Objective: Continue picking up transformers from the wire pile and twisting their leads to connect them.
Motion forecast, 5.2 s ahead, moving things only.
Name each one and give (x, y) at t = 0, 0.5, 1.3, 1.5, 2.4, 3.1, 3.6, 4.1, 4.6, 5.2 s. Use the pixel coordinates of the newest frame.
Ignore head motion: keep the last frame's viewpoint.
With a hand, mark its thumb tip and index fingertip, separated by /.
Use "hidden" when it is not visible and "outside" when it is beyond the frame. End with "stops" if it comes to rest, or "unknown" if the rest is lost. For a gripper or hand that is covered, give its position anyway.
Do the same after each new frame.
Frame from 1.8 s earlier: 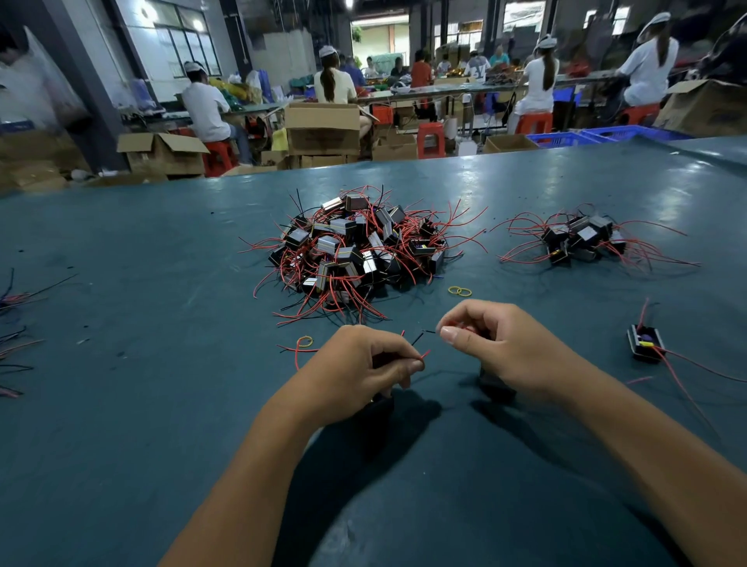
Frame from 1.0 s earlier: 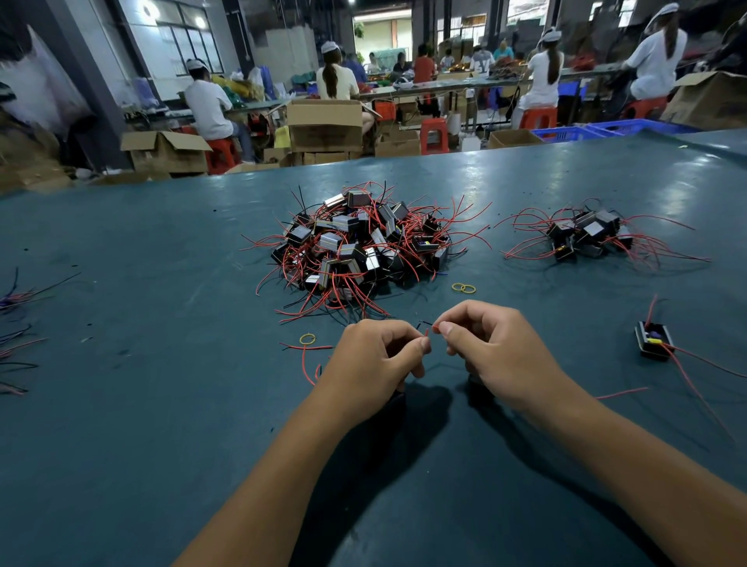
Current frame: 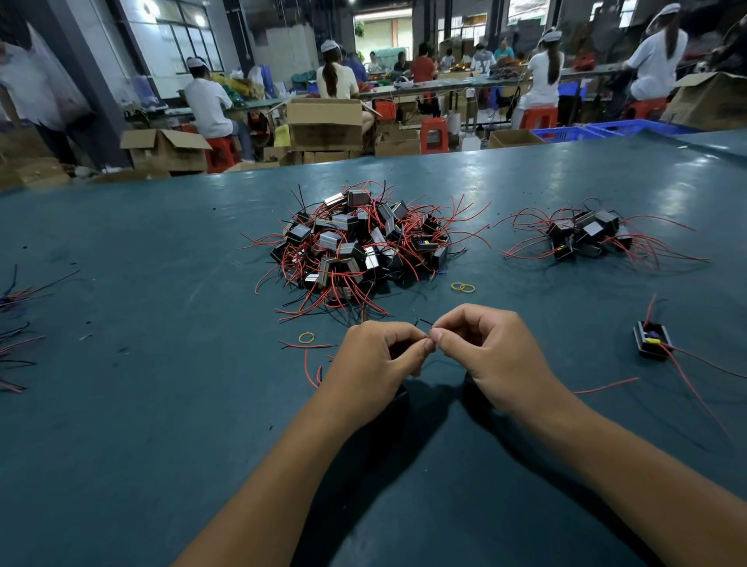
left hand: (430, 340)/(431, 358) (416, 332)/(421, 334) (411, 329)/(414, 345) (415, 345)/(422, 332) (431, 343)/(426, 355) (412, 333)/(421, 322) (429, 333)/(424, 336) (418, 344)/(420, 357) (415, 340)/(419, 326) (425, 340)/(422, 332)
right hand: (430, 331)/(433, 339) (432, 332)/(437, 342) (432, 344)/(435, 349) (433, 342)/(436, 347) (430, 346)/(433, 351) (434, 337)/(439, 345) (431, 340)/(436, 348) (428, 348)/(433, 353) (434, 339)/(439, 347) (432, 343)/(437, 350)

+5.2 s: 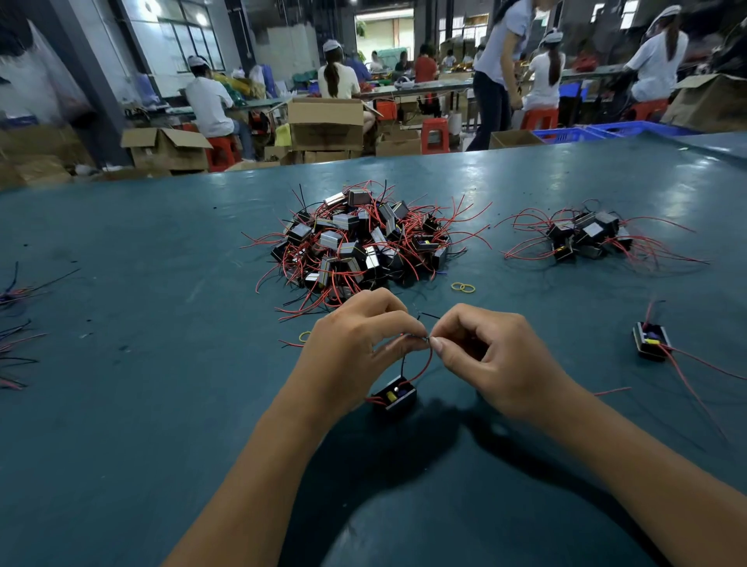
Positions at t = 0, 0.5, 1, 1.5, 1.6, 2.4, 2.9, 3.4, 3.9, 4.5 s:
small black transformer with red and black leads: (394, 396) (394, 396) (398, 392) (402, 395) (397, 396) (400, 394) (405, 392) (405, 394) (405, 393) (389, 376)
left hand: (425, 339)/(422, 332) (428, 337)/(425, 329) (436, 334)/(427, 344) (419, 334)/(419, 356) (409, 328)/(412, 341) (429, 322)/(424, 327) (428, 326)/(424, 343) (428, 334)/(423, 350) (426, 329)/(425, 342) (426, 341)/(418, 355)

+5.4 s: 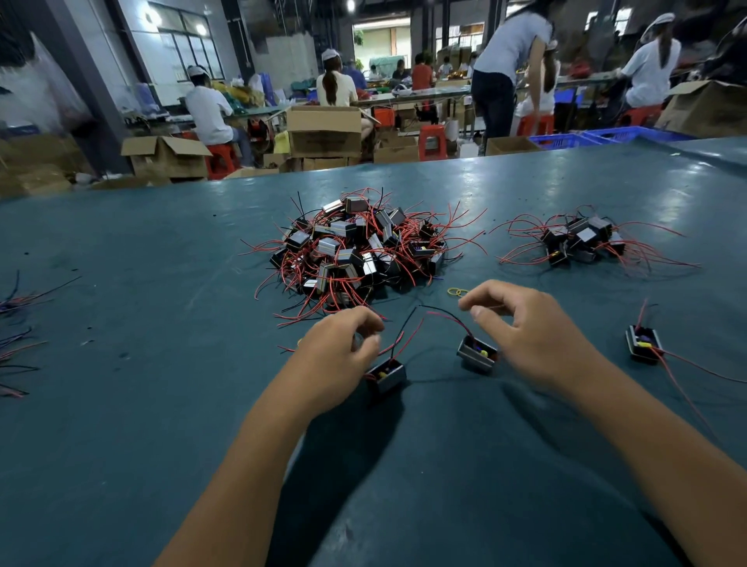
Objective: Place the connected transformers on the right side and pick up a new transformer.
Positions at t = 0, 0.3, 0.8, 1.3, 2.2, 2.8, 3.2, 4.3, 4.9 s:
small black transformer with red and black leads: (386, 376) (386, 370) (412, 337) (430, 321) (532, 240) stops
small black transformer with red and black leads: (477, 353) (475, 349) (446, 340) (452, 320) (598, 260) stops
small black transformer with red and black leads: hidden hidden hidden hidden hidden hidden (399, 220) (423, 336) (430, 340)
left hand: (381, 333)/(385, 331) (397, 371)/(373, 363) (415, 331)/(413, 334) (435, 331)/(428, 321) (409, 323)/(406, 345) (403, 332)/(400, 350) (411, 330)/(406, 348) (425, 341)/(418, 332) (428, 352)/(419, 338)
right hand: (471, 309)/(460, 309) (458, 357)/(473, 339) (438, 331)/(436, 339) (436, 321)/(431, 324) (576, 172)/(599, 185) (416, 238)/(411, 245) (398, 219)/(412, 225) (422, 350)/(425, 335) (434, 358)/(431, 342)

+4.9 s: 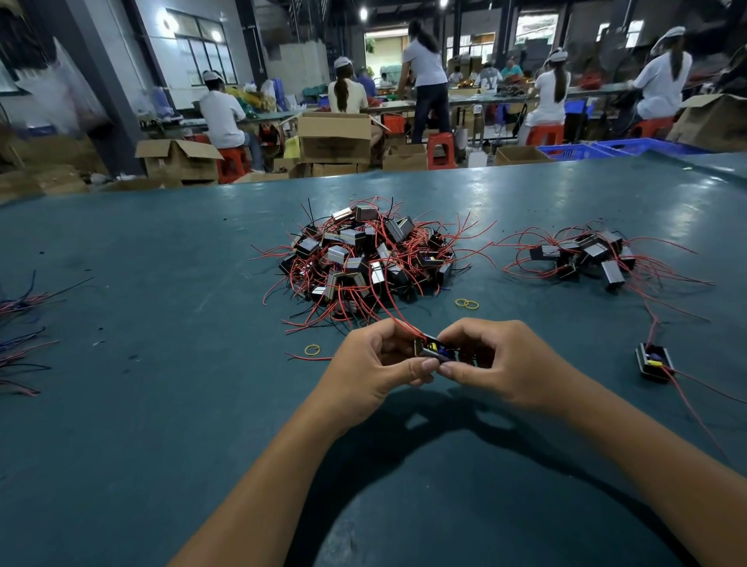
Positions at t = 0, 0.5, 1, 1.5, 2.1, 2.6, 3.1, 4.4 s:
small black transformer with red and black leads: (437, 351) (431, 360) (423, 389) (424, 397) (423, 393) (425, 393) (413, 388) (401, 395)
left hand: (434, 362)/(425, 348) (434, 372)/(419, 361) (381, 313)/(363, 289) (436, 384)/(427, 369) (433, 384)/(440, 373) (434, 382)/(443, 374) (421, 375)/(428, 377) (418, 345)/(416, 355)
right hand: (440, 369)/(437, 353) (435, 377)/(433, 359) (427, 400)/(422, 378) (455, 388)/(449, 371) (450, 363)/(449, 361) (468, 331)/(475, 338) (482, 376)/(485, 373) (443, 388)/(455, 392)

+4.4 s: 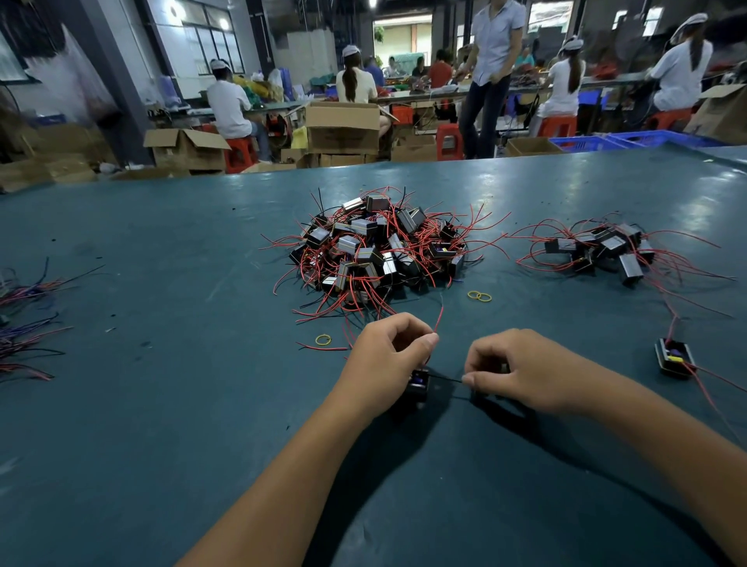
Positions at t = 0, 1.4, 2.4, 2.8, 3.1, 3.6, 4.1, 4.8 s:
small black transformer with red and black leads: hidden hidden hidden hidden hidden hidden (378, 230) (481, 320)
left hand: (434, 336)/(432, 346) (456, 357)/(451, 356) (442, 354)/(438, 361) (438, 354)/(435, 359) (436, 351)/(431, 354) (353, 248)/(362, 242) (378, 237)/(374, 232) (468, 345)/(480, 325)
right hand: (458, 379)/(471, 383) (457, 371)/(469, 371) (488, 338)/(498, 345) (482, 339)/(480, 346) (481, 357)/(486, 355) (476, 356)/(482, 360) (472, 358)/(475, 362) (481, 296)/(463, 329)

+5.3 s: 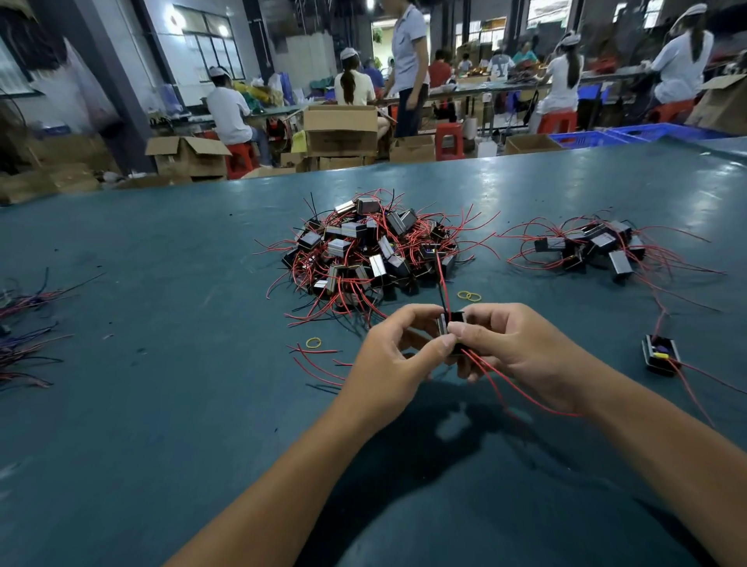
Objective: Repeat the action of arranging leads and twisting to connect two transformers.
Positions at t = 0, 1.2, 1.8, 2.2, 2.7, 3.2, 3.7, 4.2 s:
small black transformer with red and black leads: (452, 327) (427, 334) (427, 339) (447, 353) (448, 360) (453, 360) (451, 357) (434, 343)
left hand: (455, 335)/(453, 314) (429, 332)/(427, 327) (433, 344)/(438, 338) (452, 356)/(457, 350) (459, 355)/(466, 358) (460, 366)/(467, 363) (455, 365)/(460, 359) (444, 350)/(447, 346)
right hand: (449, 327)/(446, 344) (443, 340)/(438, 331) (453, 321)/(443, 319) (442, 333)/(447, 334) (439, 347)/(434, 340) (452, 323)/(440, 316) (446, 327)/(444, 321) (443, 334)/(448, 334)

